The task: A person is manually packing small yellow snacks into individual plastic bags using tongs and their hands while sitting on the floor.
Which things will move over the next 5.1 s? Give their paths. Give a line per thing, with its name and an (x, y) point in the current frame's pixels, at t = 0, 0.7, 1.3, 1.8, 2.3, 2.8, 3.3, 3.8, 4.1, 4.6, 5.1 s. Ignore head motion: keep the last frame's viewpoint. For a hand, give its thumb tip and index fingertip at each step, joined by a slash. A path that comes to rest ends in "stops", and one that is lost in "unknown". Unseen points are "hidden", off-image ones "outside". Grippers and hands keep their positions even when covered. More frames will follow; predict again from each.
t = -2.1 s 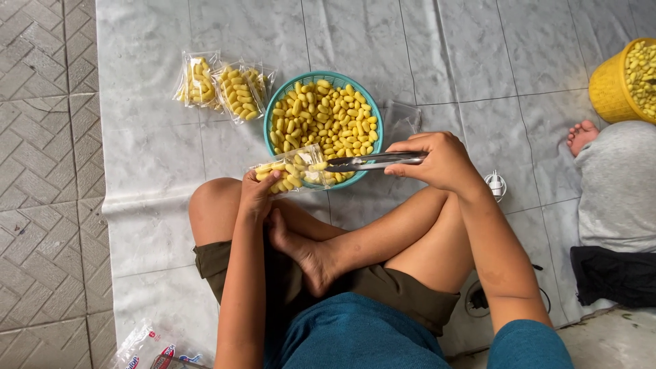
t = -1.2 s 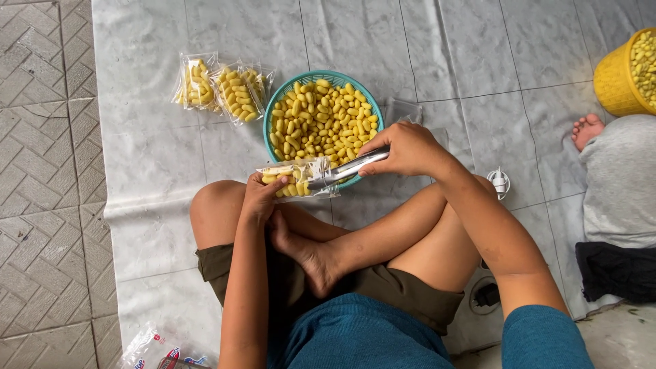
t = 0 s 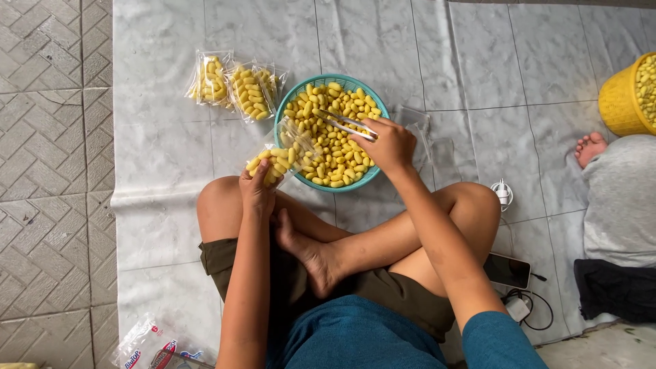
metal tongs: (348, 124) (371, 155) (374, 158) (378, 158) (373, 160) (372, 162) (349, 163) (367, 158) (361, 166) stops
clear bag of yellow snacks: (281, 157) (293, 162) (297, 165) (299, 164) (294, 160) (303, 169) stops
left hand: (267, 157)/(267, 160) (280, 163)/(277, 164) (288, 166)/(286, 171) (291, 166)/(288, 170) (286, 163)/(283, 158) (300, 170)/(295, 164) (296, 170)/(291, 162) (295, 169)/(290, 163) (300, 169)/(294, 169) (305, 171)/(296, 175) (300, 169)/(295, 174)
right hand: (353, 137)/(362, 123) (385, 160)/(385, 149) (389, 159)/(388, 152) (391, 165)/(392, 150) (380, 174)/(388, 155) (384, 173)/(387, 156) (361, 170)/(364, 157) (380, 166)/(384, 150) (375, 171)/(377, 157) (372, 173)/(367, 154) (371, 172)/(367, 152)

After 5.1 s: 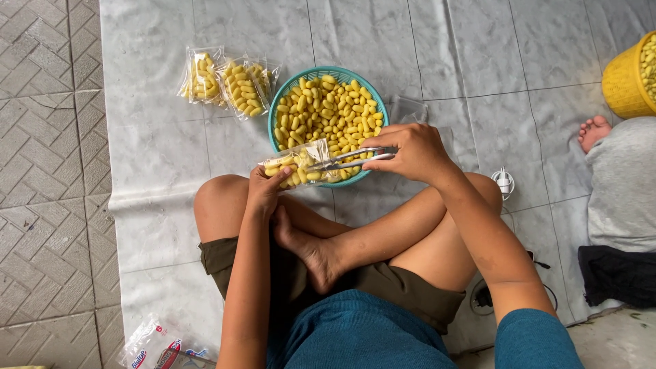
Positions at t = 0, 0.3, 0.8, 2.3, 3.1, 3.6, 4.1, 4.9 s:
metal tongs: (352, 159) (361, 159) (366, 167) (361, 154) (360, 152) (350, 157) (359, 146) (355, 145)
clear bag of yellow snacks: (297, 166) (299, 168) (307, 178) (298, 168) (298, 165) (296, 166) stops
left hand: (295, 165)/(290, 170) (299, 168)/(293, 171) (311, 174)/(300, 176) (299, 167)/(292, 170) (297, 165)/(290, 168) (295, 164)/(287, 167) (297, 165)/(290, 159) (293, 165)/(287, 156)
right hand: (367, 166)/(362, 146) (377, 166)/(371, 144) (382, 170)/(372, 148) (377, 160)/(372, 139) (373, 160)/(369, 138) (363, 162)/(361, 143) (374, 154)/(372, 136) (368, 150)/(366, 133)

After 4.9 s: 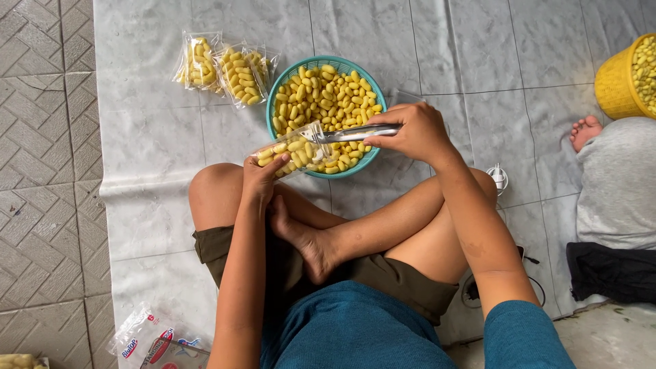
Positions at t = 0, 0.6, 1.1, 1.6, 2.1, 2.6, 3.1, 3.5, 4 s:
metal tongs: (356, 134) (354, 142) (348, 139) (371, 108) (361, 113) (367, 141) (350, 142) (357, 145) (351, 148)
clear bag of yellow snacks: (291, 152) (292, 154) (290, 149) (276, 140) (280, 141) (292, 152) (291, 154) (294, 157) (288, 152)
left hand: (292, 154)/(286, 145) (295, 155)/(289, 149) (288, 151)/(284, 147) (266, 143)/(260, 140) (270, 144)/(265, 141) (292, 154)/(286, 146) (294, 156)/(287, 144) (294, 157)/(289, 148) (286, 154)/(283, 149)
right hand: (369, 140)/(367, 123) (368, 148)/(367, 129) (359, 148)/(360, 129) (378, 121)/(385, 103) (368, 125)/(376, 112) (381, 148)/(382, 135) (362, 151)/(365, 135) (369, 155)/(367, 134) (360, 158)/(362, 138)

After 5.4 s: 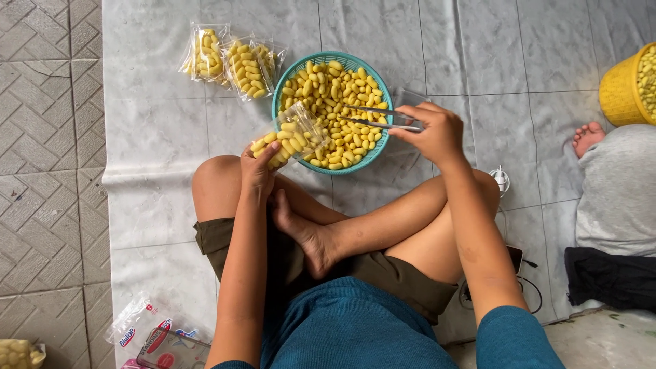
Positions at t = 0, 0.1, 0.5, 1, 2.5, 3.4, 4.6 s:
metal tongs: (381, 117) (380, 120) (365, 117) (377, 127) (370, 136) (357, 135) (363, 135)
clear bag of yellow snacks: (286, 138) (287, 137) (285, 135) (286, 137) (300, 148) (309, 137) (352, 150)
left hand: (280, 141)/(274, 136) (280, 140)/(274, 137) (276, 139)/(271, 135) (280, 141)/(274, 138) (302, 146)/(295, 150) (283, 136)/(298, 126) (353, 143)/(349, 147)
right hand: (391, 131)/(397, 111) (385, 132)/(389, 113) (369, 127)/(374, 112) (387, 141)/(392, 122) (385, 143)/(384, 127) (353, 146)/(364, 126) (367, 147)/(365, 140)

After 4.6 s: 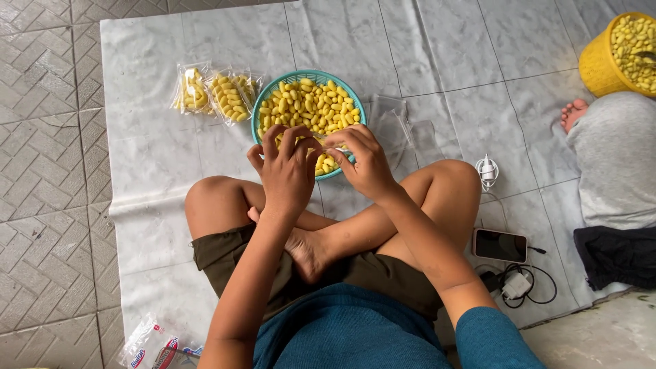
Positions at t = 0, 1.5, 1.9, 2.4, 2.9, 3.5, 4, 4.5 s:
clear bag of yellow snacks: (316, 154) (308, 155) (310, 156) (310, 147) (306, 144) (306, 145) (305, 147) (301, 151)
left hand: (318, 148)/(313, 151) (305, 149)/(304, 155) (311, 145)/(309, 148) (310, 141)/(304, 145) (307, 142)/(302, 139) (305, 141)/(300, 141) stops
right hand: (327, 148)/(324, 143) (319, 150)/(322, 148) (318, 145)/(321, 145) (323, 135)/(325, 137) (320, 142)/(319, 135) (322, 137)/(322, 138) (317, 137)/(319, 138) (312, 142)/(312, 139)

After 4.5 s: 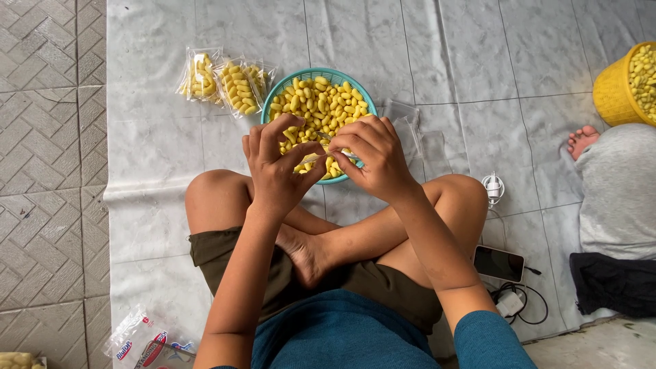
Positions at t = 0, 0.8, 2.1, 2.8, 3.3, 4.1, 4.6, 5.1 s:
clear bag of yellow snacks: (320, 160) (325, 158) (319, 140) (225, 73) (221, 94) stops
left hand: (325, 147)/(318, 151) (322, 145)/(315, 147) (329, 168)/(309, 125) (229, 94)/(224, 107) (229, 102)/(211, 118) (295, 166)/(280, 144) (296, 167)/(283, 144) (301, 165)/(299, 149)
right hand: (330, 150)/(331, 147) (335, 146)/(335, 145) (349, 121)/(350, 124) (433, 134)/(420, 135) (394, 150)/(398, 139) (391, 158)/(394, 140) (388, 164)/(394, 143) (415, 147)/(419, 147)

